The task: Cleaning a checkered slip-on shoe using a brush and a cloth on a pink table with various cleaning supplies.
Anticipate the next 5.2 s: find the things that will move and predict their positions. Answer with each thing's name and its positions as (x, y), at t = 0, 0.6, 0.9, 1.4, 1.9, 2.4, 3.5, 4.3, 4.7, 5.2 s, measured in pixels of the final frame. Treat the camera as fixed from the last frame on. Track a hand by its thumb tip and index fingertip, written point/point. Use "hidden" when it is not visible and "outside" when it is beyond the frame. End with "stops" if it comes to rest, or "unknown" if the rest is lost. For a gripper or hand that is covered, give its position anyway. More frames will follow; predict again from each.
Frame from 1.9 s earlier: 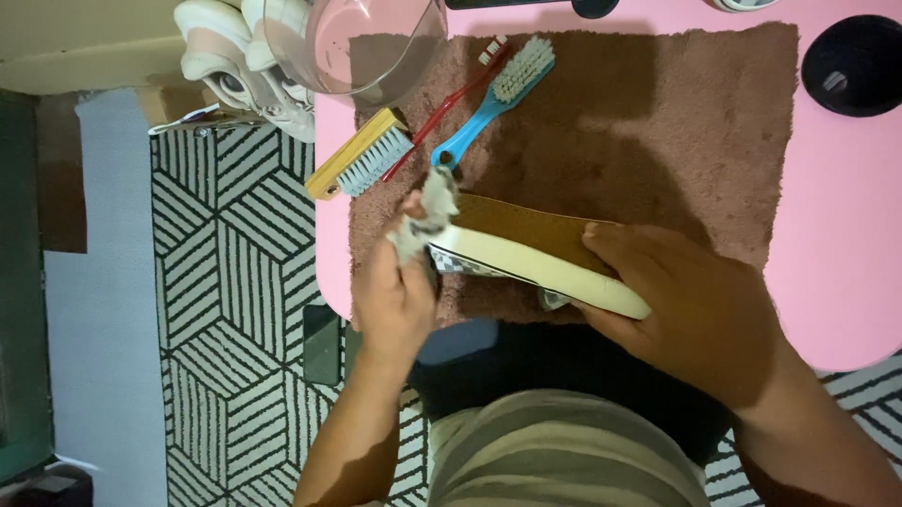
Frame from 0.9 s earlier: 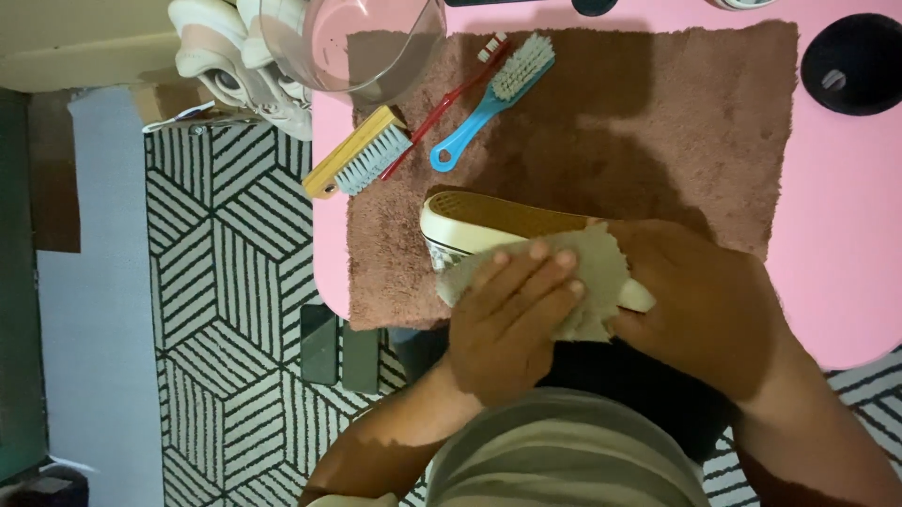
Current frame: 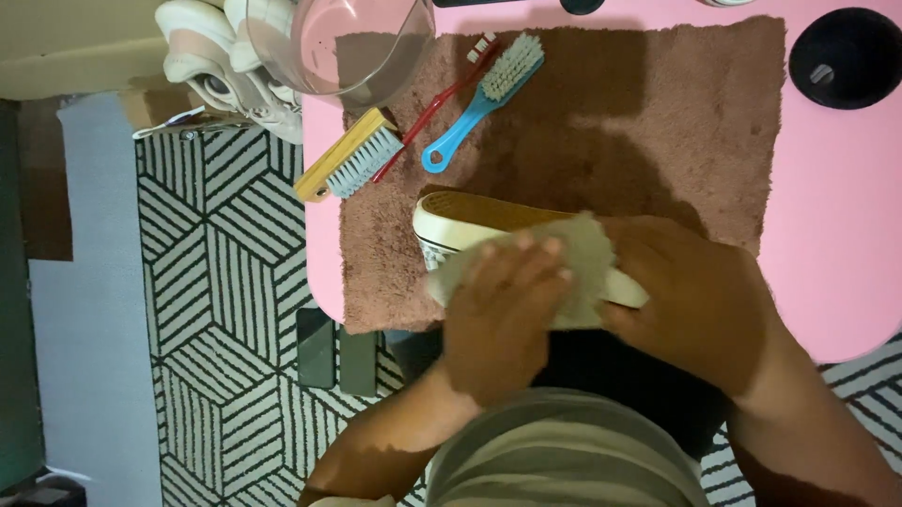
checkered slip-on shoe: (524, 225) (542, 257) (542, 256) (526, 229) (540, 256) (535, 254) (540, 254) (534, 253) (537, 258) (535, 268)
grey cleaning cloth: (557, 270) (464, 248) (441, 224) (568, 284) (457, 254) (408, 195) (444, 222) (510, 342) (469, 242) (377, 292)
left hand: (530, 299)/(563, 279) (439, 278)/(467, 253) (419, 253)/(435, 231) (539, 314)/(584, 288) (443, 285)/(472, 257) (399, 224)/(406, 208) (424, 257)/(432, 225) (489, 375)/(485, 327) (442, 278)/(459, 250) (363, 312)/(365, 285)
right hand: (597, 296)/(586, 230) (582, 302)/(588, 227) (581, 296)/(588, 227) (608, 296)/(587, 243) (582, 303)/(588, 229) (587, 296)/(588, 227) (589, 297)/(588, 227) (583, 307)/(589, 228) (585, 301)/(586, 231) (561, 347)/(577, 263)

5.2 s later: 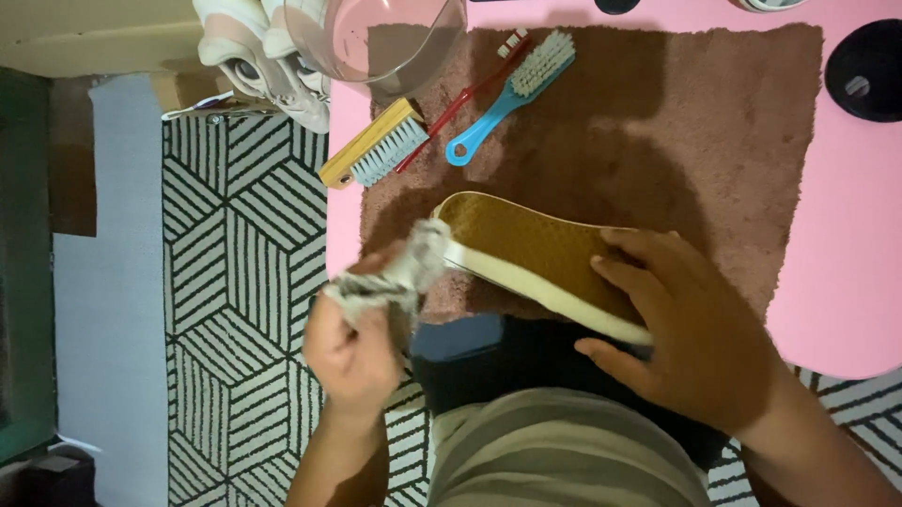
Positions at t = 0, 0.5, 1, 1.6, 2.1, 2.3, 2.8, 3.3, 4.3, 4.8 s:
checkered slip-on shoe: (557, 265) (559, 278) (583, 229) (573, 224) (563, 238) (567, 241) (577, 218) (567, 245) (579, 224) (581, 243)
grey cleaning cloth: (399, 279) (389, 270) (412, 228) (437, 230) (385, 224) (447, 209) (545, 265) (485, 240) (588, 273) (449, 214)
left hand: (385, 297)/(388, 271) (382, 272)/(392, 246) (407, 253)/(415, 247) (430, 259)/(439, 256) (386, 253)/(389, 230) (434, 244)/(431, 205) (514, 287)/(550, 263) (463, 271)/(496, 239) (566, 302)/(596, 279) (430, 246)/(441, 216)
right hand: (579, 345)/(600, 262) (579, 342)/(608, 277) (570, 281)/(591, 238) (609, 281)/(617, 235) (589, 287)/(591, 263) (583, 288)/(588, 267) (594, 276)/(600, 256) (591, 285)/(607, 243) (630, 295)/(660, 249) (626, 305)/(652, 245)

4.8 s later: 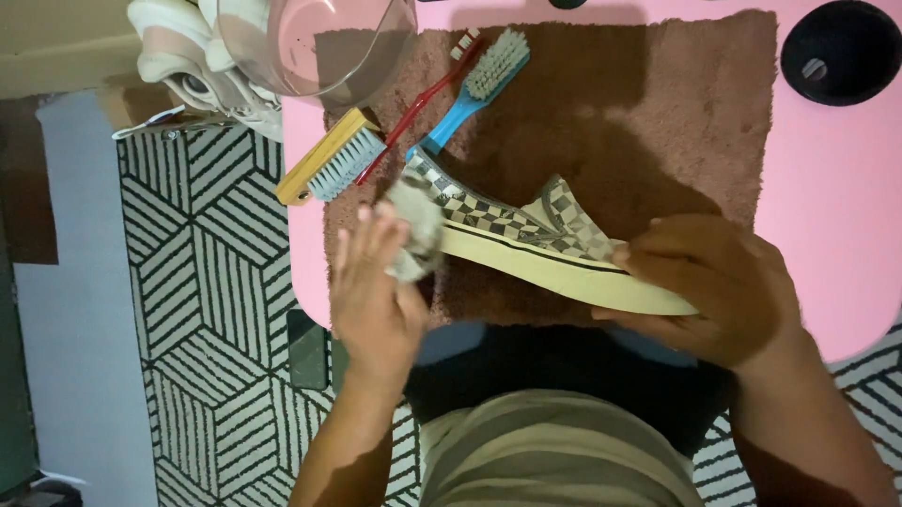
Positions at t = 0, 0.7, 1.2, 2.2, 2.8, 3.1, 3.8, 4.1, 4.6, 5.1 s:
checkered slip-on shoe: (550, 251) (560, 245) (564, 234) (559, 239) (543, 247) (555, 238) (553, 256) (580, 259) (509, 318) (493, 331)
grey cleaning cloth: (414, 228) (494, 254) (600, 293) (631, 311) (656, 334) (531, 287) (492, 254) (528, 296) (516, 405) (507, 452)
left hand: (396, 263)/(406, 230) (470, 284)/(503, 253) (582, 339)/(617, 302) (639, 351)/(651, 334) (654, 372)/(683, 347) (529, 305)/(538, 290) (461, 285)/(494, 254) (500, 335)/(520, 298) outside/(523, 424) outside/(528, 459)
right hand: (599, 311)/(619, 251) (635, 303)/(681, 252) (654, 301)/(669, 268) (663, 309)/(652, 290) (680, 334)/(661, 277) (643, 321)/(667, 275) (629, 319)/(662, 265) (633, 341)/(666, 279) (578, 393)/(575, 356) (567, 406)/(570, 371)

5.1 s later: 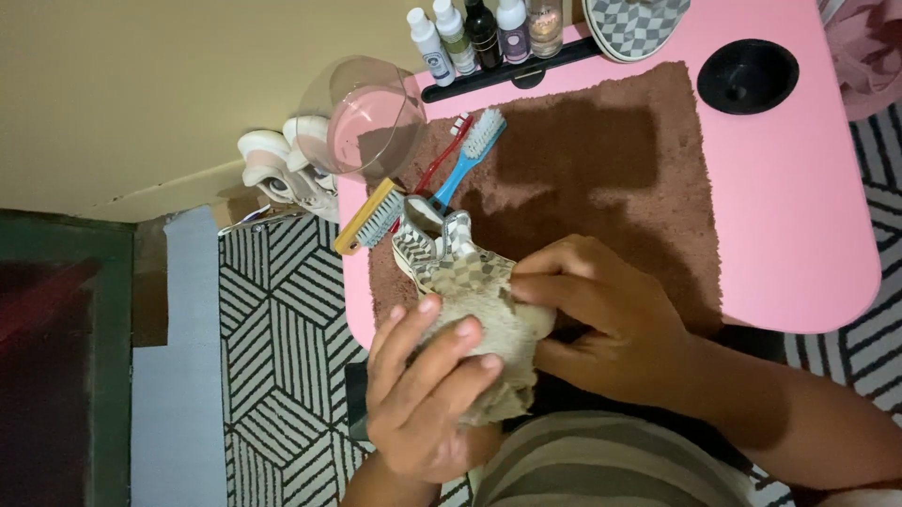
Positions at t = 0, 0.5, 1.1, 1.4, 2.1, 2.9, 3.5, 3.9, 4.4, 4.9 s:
checkered slip-on shoe: (465, 275) (482, 270) (523, 242) (546, 236) (510, 219) (513, 218) (515, 215) (527, 262) (565, 239) (544, 243)
grey cleaning cloth: (479, 349) (516, 350) (553, 289) (516, 263) (450, 245) (421, 232) (503, 257) (442, 291) (469, 334) (501, 353)
left hand: (493, 423)/(500, 362) (531, 408)/(537, 365) (529, 325)/(559, 305) (502, 292)/(527, 269) (429, 271)/(452, 246) (422, 264)/(414, 233) (493, 292)/(504, 264) (439, 315)/(424, 290) (448, 336)/(455, 323) (483, 348)/(482, 365)
right hand: (528, 329)/(517, 292) (538, 334)/(532, 307) (623, 290)/(616, 261) (642, 263)/(639, 231) (540, 257)/(543, 231) (540, 251)/(546, 227) (541, 262)/(543, 236) (557, 301)/(555, 268) (613, 268)/(602, 262) (559, 259)/(565, 213)

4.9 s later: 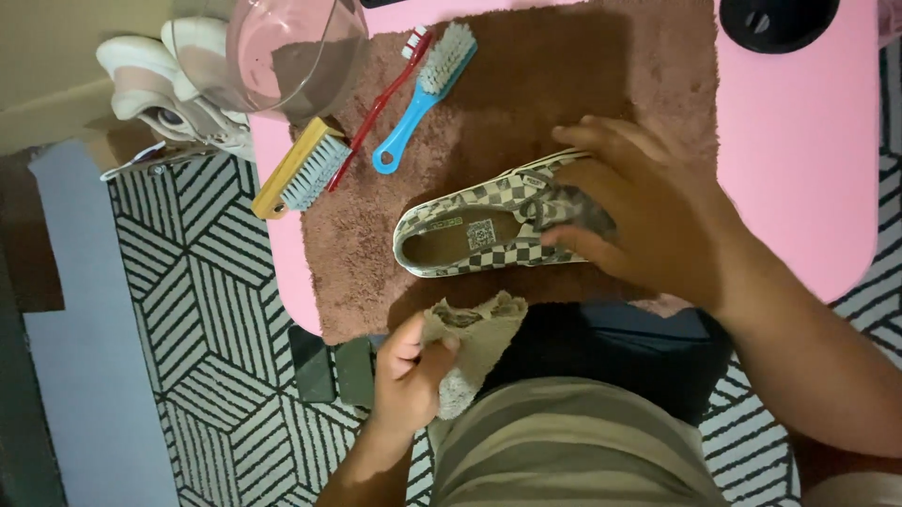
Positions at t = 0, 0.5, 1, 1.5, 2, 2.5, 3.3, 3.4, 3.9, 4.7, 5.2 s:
checkered slip-on shoe: (528, 218) (531, 211) (527, 207) (532, 210) (531, 212) (522, 218) (523, 213) (526, 213) (536, 208) (516, 258) (548, 207)
grey cleaning cloth: (472, 345) (502, 285) (506, 268) (477, 282) (484, 303) (398, 279) (428, 206) (468, 194) (378, 325) (654, 135) (614, 162)
left hand: (450, 339)/(450, 362) (502, 321)/(473, 287) (511, 290)/(529, 270) (452, 314)/(485, 280) (456, 321)/(486, 301) (386, 300)/(384, 269) (415, 231)/(433, 196) (435, 220)/(468, 187) (368, 315)/(399, 290) (597, 155)/(672, 138) (577, 159)/(630, 142)
right hand: (547, 240)/(556, 179) (547, 201)/(562, 193) (547, 212)/(564, 193) (550, 199)/(566, 193) (553, 202)/(557, 185) (550, 207)/(556, 194) (546, 210)/(515, 181) (541, 210)/(516, 177) (539, 208)/(514, 189) (511, 274)/(516, 231) (508, 272)/(515, 223)

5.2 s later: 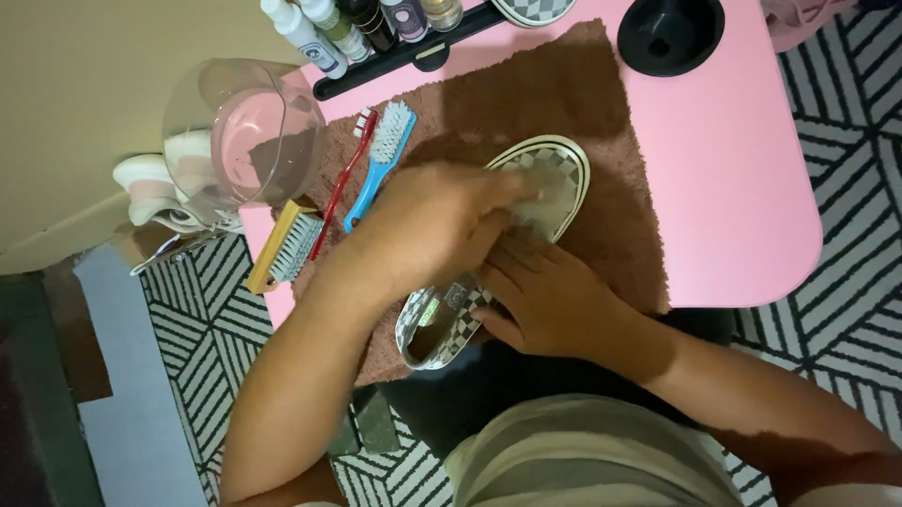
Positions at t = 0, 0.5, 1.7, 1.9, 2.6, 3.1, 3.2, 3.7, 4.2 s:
checkered slip-on shoe: (500, 246) (509, 224) (488, 249) (487, 249) (432, 330) (440, 309) (454, 302) (487, 287) (487, 288)
grey cleaning cloth: (533, 204) (511, 227) (346, 378) (355, 380) (342, 381) (326, 370) (323, 365) (297, 318) (406, 317)
left hand: (500, 208)/(544, 185) (466, 224)/(505, 218) (329, 360)/(333, 323) (328, 370)/(332, 333) (324, 380)/(337, 335) (303, 372)/(314, 332) (300, 371)/(302, 334) (313, 343)/(317, 326) (398, 355)/(409, 308)
right hand: (475, 311)/(473, 265) (473, 312)/(468, 261) (464, 379)/(393, 332) (433, 352)/(381, 345) (479, 364)/(329, 300) (517, 364)/(528, 251) (535, 358)/(561, 261) (575, 339)/(557, 282) (566, 337)/(553, 285)

